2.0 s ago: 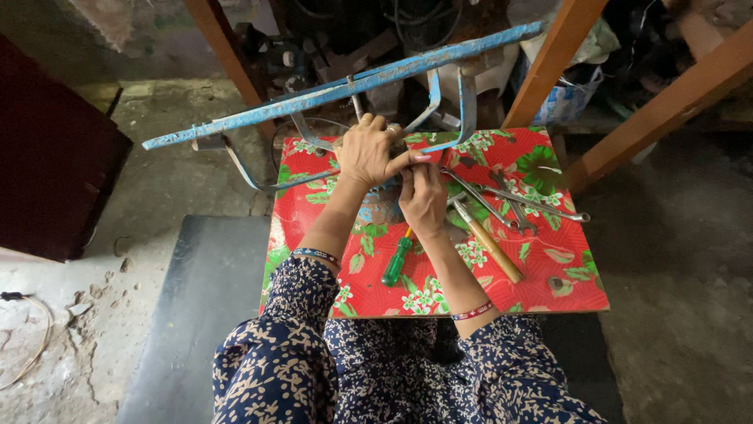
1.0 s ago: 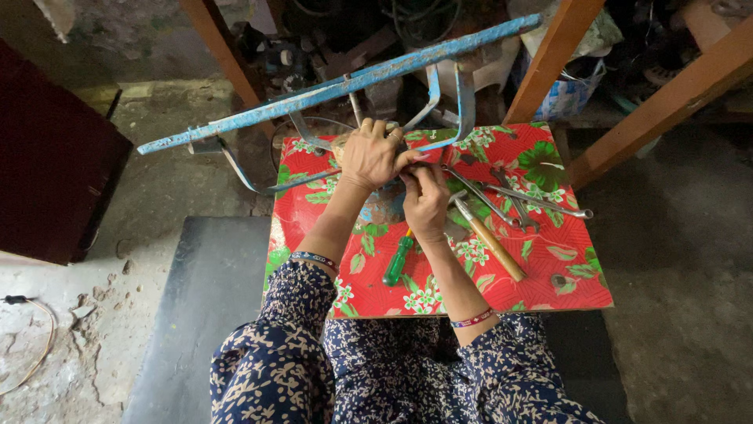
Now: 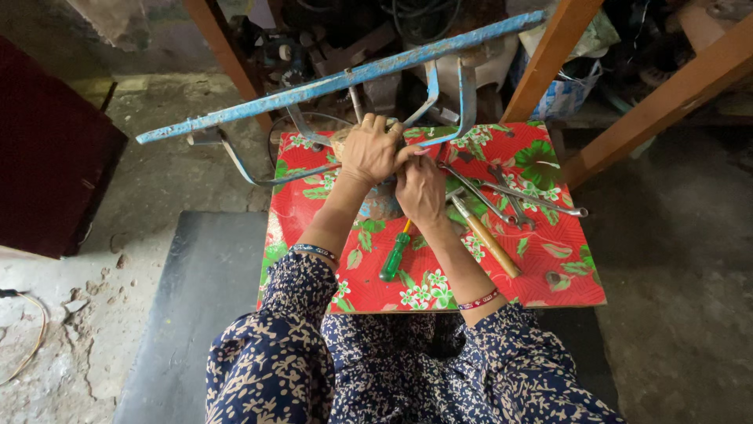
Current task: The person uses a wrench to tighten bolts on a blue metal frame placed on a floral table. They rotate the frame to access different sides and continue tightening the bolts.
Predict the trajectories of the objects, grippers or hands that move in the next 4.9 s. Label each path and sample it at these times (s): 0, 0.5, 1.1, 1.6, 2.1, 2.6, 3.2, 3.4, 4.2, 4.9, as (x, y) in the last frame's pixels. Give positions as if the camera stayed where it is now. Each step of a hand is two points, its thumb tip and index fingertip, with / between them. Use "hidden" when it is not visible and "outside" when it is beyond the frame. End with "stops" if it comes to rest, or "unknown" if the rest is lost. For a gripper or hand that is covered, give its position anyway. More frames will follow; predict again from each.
left hand: (422, 151)/(397, 129) (419, 149)/(396, 128) (421, 151)/(394, 127) (420, 149)/(395, 127) (419, 149)/(394, 128) (418, 148)/(394, 127) (421, 147)/(396, 129) (421, 148)/(394, 128) (418, 138)/(396, 119) (379, 109)/(372, 119)
right hand: (399, 166)/(403, 157) (396, 159)/(402, 164) (398, 166)/(408, 158) (396, 164)/(400, 167) (397, 162)/(402, 161) (395, 164)/(401, 164) (399, 165)/(402, 162) (398, 162)/(401, 169) (397, 159)/(399, 165) (420, 160)/(431, 169)

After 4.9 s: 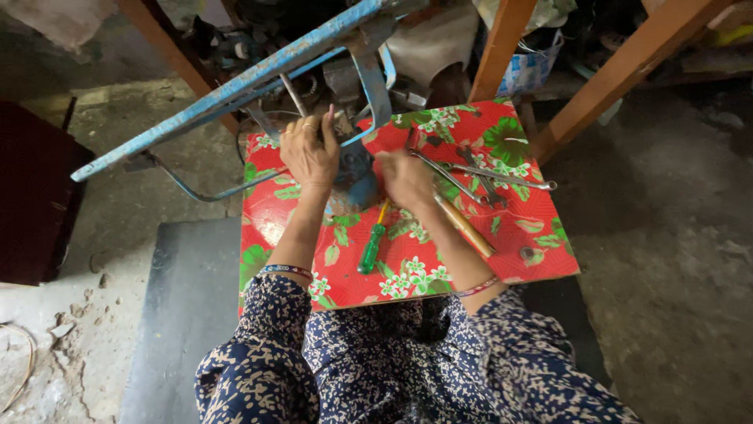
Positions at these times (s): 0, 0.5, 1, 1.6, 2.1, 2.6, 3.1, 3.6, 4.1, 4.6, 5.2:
blue metal frame with motor: (314, 126) (328, 136) (323, 136) stops
long silver ring wrench: (502, 177) (502, 177) (488, 176) (414, 153) (413, 193) (372, 228) (375, 229) (416, 165) (409, 145) (410, 137) (410, 160)
left hand: (328, 112)/(323, 122) (347, 120)/(340, 129) (341, 121)/(337, 129) (339, 128)/(336, 129) (336, 123)/(333, 134) stops
right hand: (380, 158)/(393, 166) (439, 168)/(446, 166) (452, 165)/(453, 163) (389, 160)/(385, 156) (380, 175)/(373, 170) (374, 182)/(368, 193) (380, 186)/(374, 196) (389, 166)/(390, 165) (382, 159)/(374, 147) (382, 157)/(371, 147) (379, 162)/(374, 155)

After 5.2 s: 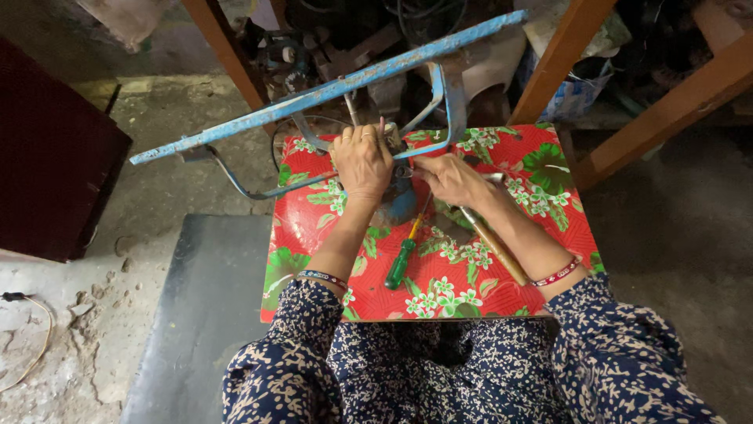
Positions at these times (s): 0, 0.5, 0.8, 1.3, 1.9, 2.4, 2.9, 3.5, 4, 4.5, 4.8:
long silver ring wrench: (454, 175) (423, 226) (382, 238) (452, 214) (456, 163) (459, 153) (441, 209) (392, 235) (443, 224) (451, 175) (452, 163)
right hand: (417, 172)/(412, 165) (408, 178)/(405, 187) (402, 184)/(385, 199) (428, 170)/(423, 190) (418, 173)/(414, 164) (419, 167)/(412, 157) (411, 176)/(413, 184) (410, 179)/(398, 196) (423, 185)/(417, 193) (414, 174)/(413, 169) (411, 170)/(406, 160)

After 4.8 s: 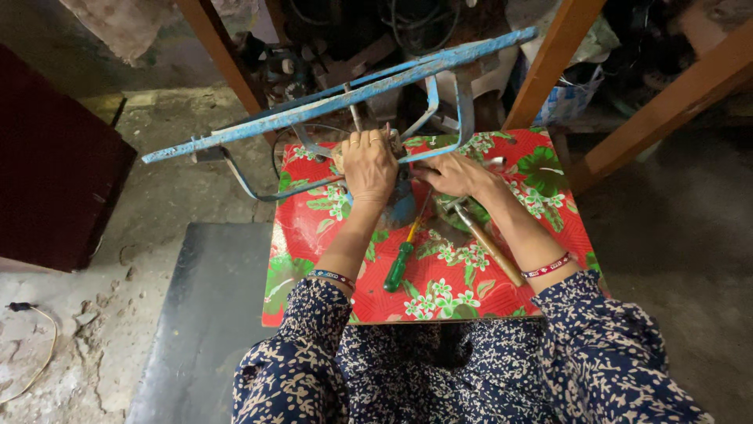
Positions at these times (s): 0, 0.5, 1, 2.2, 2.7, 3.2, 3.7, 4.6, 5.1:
long silver ring wrench: (454, 167) (454, 150) (452, 150) (457, 178) (455, 193) stops
right hand: (414, 175)/(409, 166) (422, 170)/(416, 166) (418, 169)/(410, 164) (410, 180)/(412, 169) (408, 183)/(417, 179) (408, 179)/(418, 181) (410, 181)/(416, 176) (411, 180)/(418, 173) (407, 180)/(414, 181)

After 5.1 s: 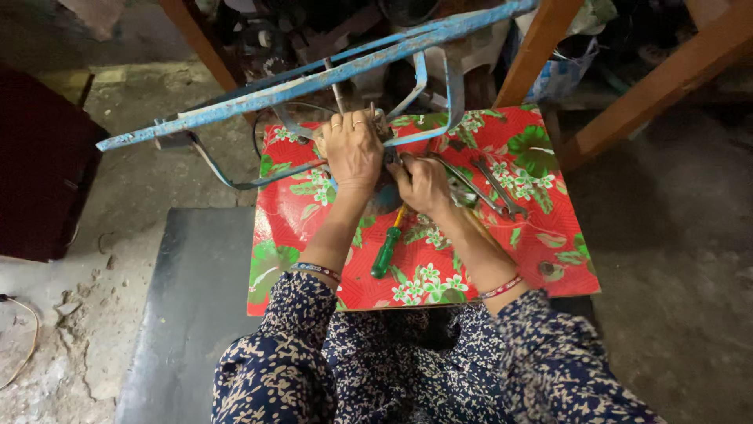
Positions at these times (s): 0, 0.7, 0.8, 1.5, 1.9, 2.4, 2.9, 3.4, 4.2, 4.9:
blue metal frame with motor: (349, 127) (351, 125) (353, 125) (376, 128) (387, 132) (395, 128) (384, 128) (369, 133) stops
long silver ring wrench: (438, 180) (492, 179) stops
left hand: (369, 120)/(365, 123) (375, 116)/(367, 125) (377, 116)/(369, 125) (409, 144)/(403, 113) (340, 178)/(323, 169) (330, 121)/(336, 115) (330, 133)/(341, 135) (348, 161)/(344, 166) (359, 180)/(334, 168) (306, 175)/(309, 177)
right hand: (391, 162)/(398, 163) (469, 132)/(481, 132) (470, 119)/(496, 102) (491, 103)/(495, 103) (489, 121)/(503, 109) (500, 126)/(513, 114) (504, 92)/(496, 89) (420, 74)/(422, 75) (400, 185)/(424, 155) (384, 187)/(418, 158)

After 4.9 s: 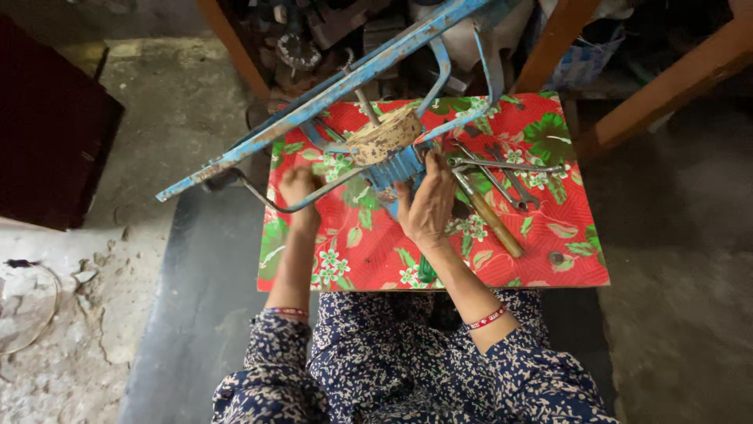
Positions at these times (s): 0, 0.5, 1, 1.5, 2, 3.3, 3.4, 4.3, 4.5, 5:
left hand: (316, 167)/(319, 169) (357, 94)/(325, 89) (355, 95)/(362, 90) (363, 86)/(343, 93) (364, 98)/(346, 108) (372, 93)/(354, 111) (366, 85)/(349, 104) (339, 78)/(353, 89) (355, 86)/(357, 94) (339, 81)/(356, 94)
right hand: (396, 182)/(431, 153) (383, 167)/(429, 147) (379, 162)/(424, 149) (382, 165)/(427, 149) (419, 165)/(426, 143) stops

